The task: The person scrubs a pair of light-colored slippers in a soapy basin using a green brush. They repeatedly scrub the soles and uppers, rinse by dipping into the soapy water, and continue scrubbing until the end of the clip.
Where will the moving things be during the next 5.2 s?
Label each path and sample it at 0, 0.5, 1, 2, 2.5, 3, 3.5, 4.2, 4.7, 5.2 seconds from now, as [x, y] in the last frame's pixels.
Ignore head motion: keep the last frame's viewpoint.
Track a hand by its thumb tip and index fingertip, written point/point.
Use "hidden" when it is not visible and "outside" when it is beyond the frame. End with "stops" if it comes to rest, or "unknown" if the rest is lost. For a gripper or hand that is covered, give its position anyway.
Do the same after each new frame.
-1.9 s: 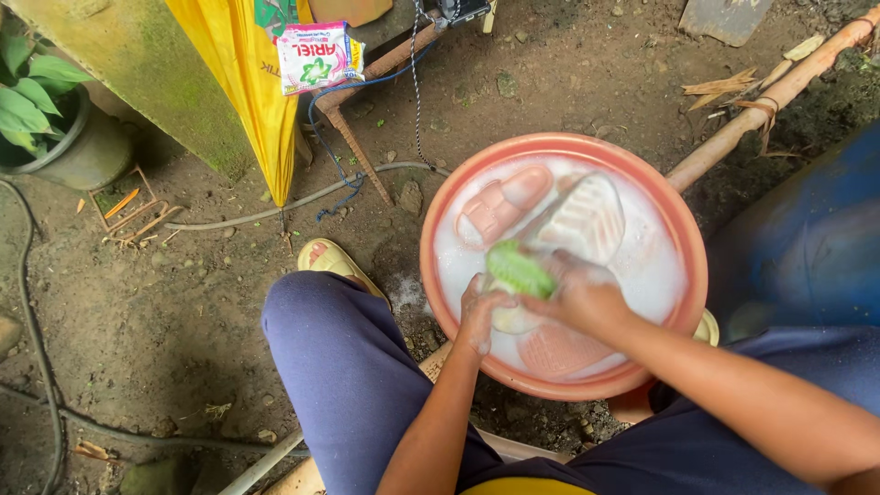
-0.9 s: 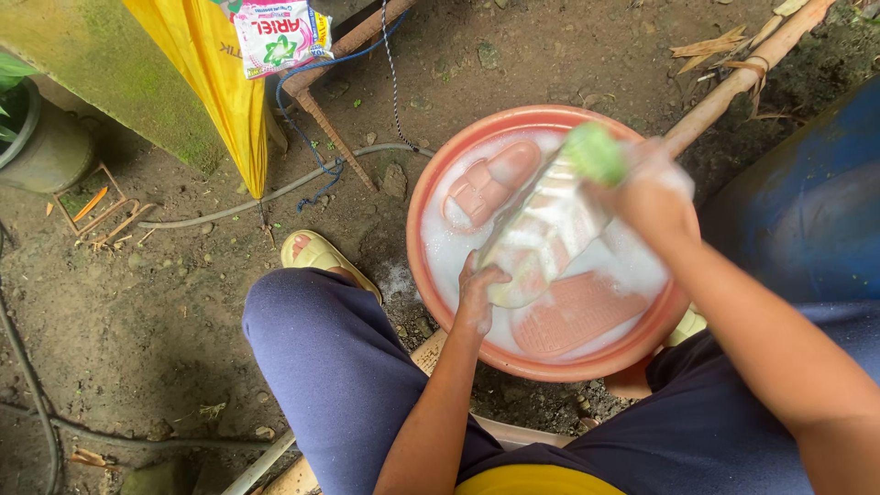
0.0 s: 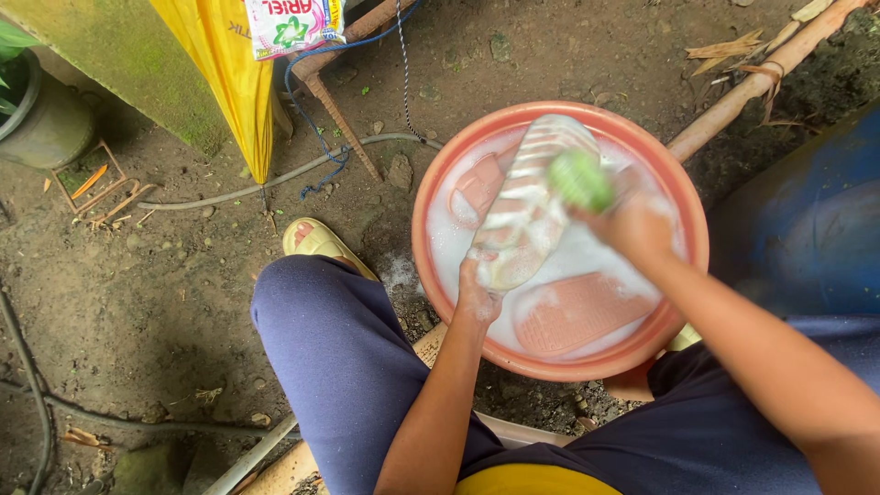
white clog slipper: [532, 203] [535, 194] [545, 191] [565, 201] [559, 197] [555, 213] [552, 202] [564, 212] [567, 223] [560, 219]
green scrub brush: [580, 182] [602, 176] [615, 161] [648, 161] [590, 196] [574, 196] [542, 233] [621, 158] [633, 166] [620, 185]
left hand: [488, 258]/[497, 243] [487, 254]/[487, 243] [492, 257]/[493, 236] [501, 262]/[508, 242] [499, 253]/[505, 243] [496, 245]/[524, 230] [496, 245]/[524, 236] [516, 239]/[534, 232] [505, 256]/[531, 254] [501, 255]/[531, 244]
right hand: [569, 215]/[602, 176] [577, 210]/[614, 180] [597, 197]/[638, 167] [627, 200]/[671, 168] [586, 237]/[626, 194] [574, 227]/[580, 178] [557, 263]/[554, 220] [627, 180]/[642, 148] [589, 197]/[620, 181] [577, 222]/[607, 205]

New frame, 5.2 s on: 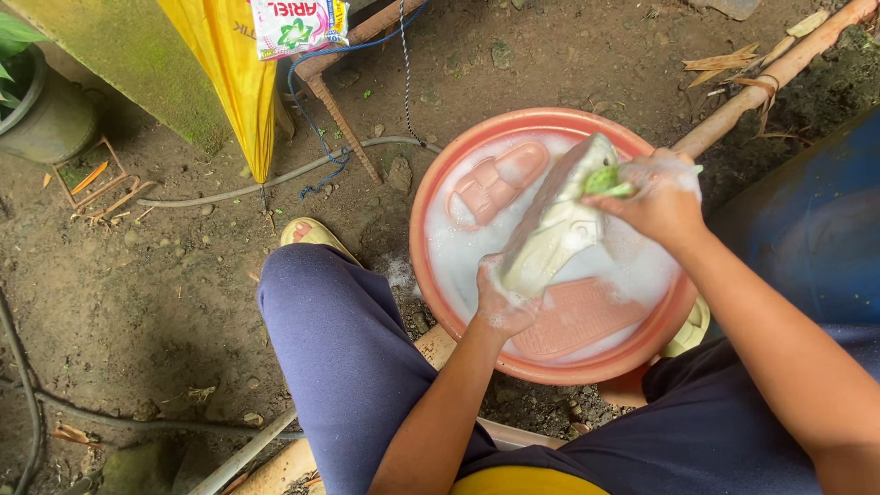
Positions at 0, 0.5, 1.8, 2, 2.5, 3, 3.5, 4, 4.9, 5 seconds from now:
white clog slipper: [555, 219] [544, 217] [540, 212] [536, 212] [538, 222] [542, 218] [543, 216] [545, 210] [549, 217] [550, 219]
green scrub brush: [612, 183] [576, 217] [578, 214] [557, 231] [587, 203] [601, 192] [575, 216] [547, 245] [531, 256] [541, 247]
left hand: [497, 255]/[526, 244] [493, 251]/[523, 243] [471, 261]/[517, 249] [480, 254]/[513, 249] [483, 257]/[518, 247] [485, 253]/[517, 247] [481, 256]/[517, 250] [475, 269]/[522, 266] [484, 261]/[531, 248] [494, 256]/[530, 249]
right hand: [571, 219]/[600, 202] [551, 254]/[569, 225] [554, 244]/[572, 219] [529, 272]/[543, 246] [550, 237]/[572, 216] [558, 220]/[581, 205] [536, 250]/[558, 221] [530, 276]/[549, 252] [526, 287]/[541, 257] [524, 289]/[536, 258]

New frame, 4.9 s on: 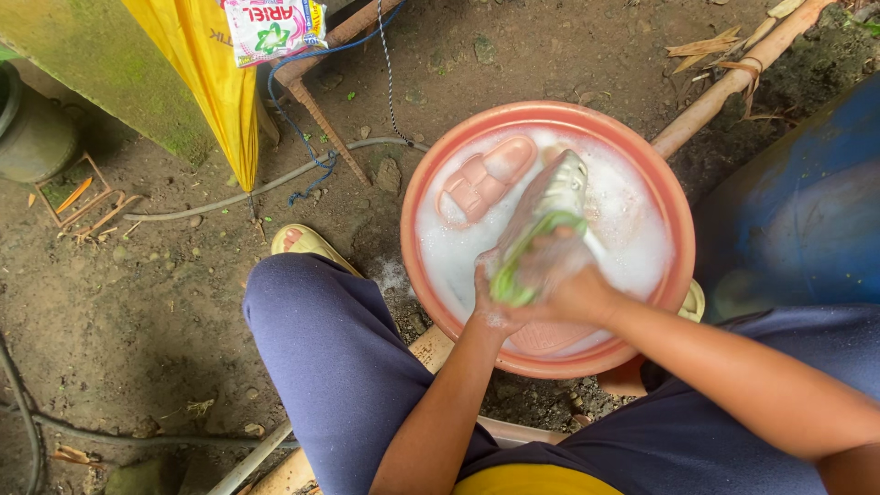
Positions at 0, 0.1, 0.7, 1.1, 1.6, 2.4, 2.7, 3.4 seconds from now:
white clog slipper: [543, 217] [545, 219] [556, 228] [564, 209] [593, 221] [559, 210] [557, 207] [515, 237]
green scrub brush: [525, 258] [535, 249] [590, 191] [536, 255] [691, 126] [660, 116] [666, 132] [596, 183]
left hand: [479, 264]/[526, 249] [489, 259]/[525, 250] [499, 253]/[531, 242] [491, 249]/[535, 249] [508, 247]/[526, 249] [447, 254]/[487, 247] [518, 236]/[522, 230] [553, 264]/[551, 254]
right hand: [521, 290]/[536, 259] [520, 292]/[530, 260] [564, 217]/[589, 195] [518, 281]/[538, 260] [696, 108]/[684, 123] [608, 190]/[645, 140] [584, 189]/[635, 161] [570, 193]/[599, 165]

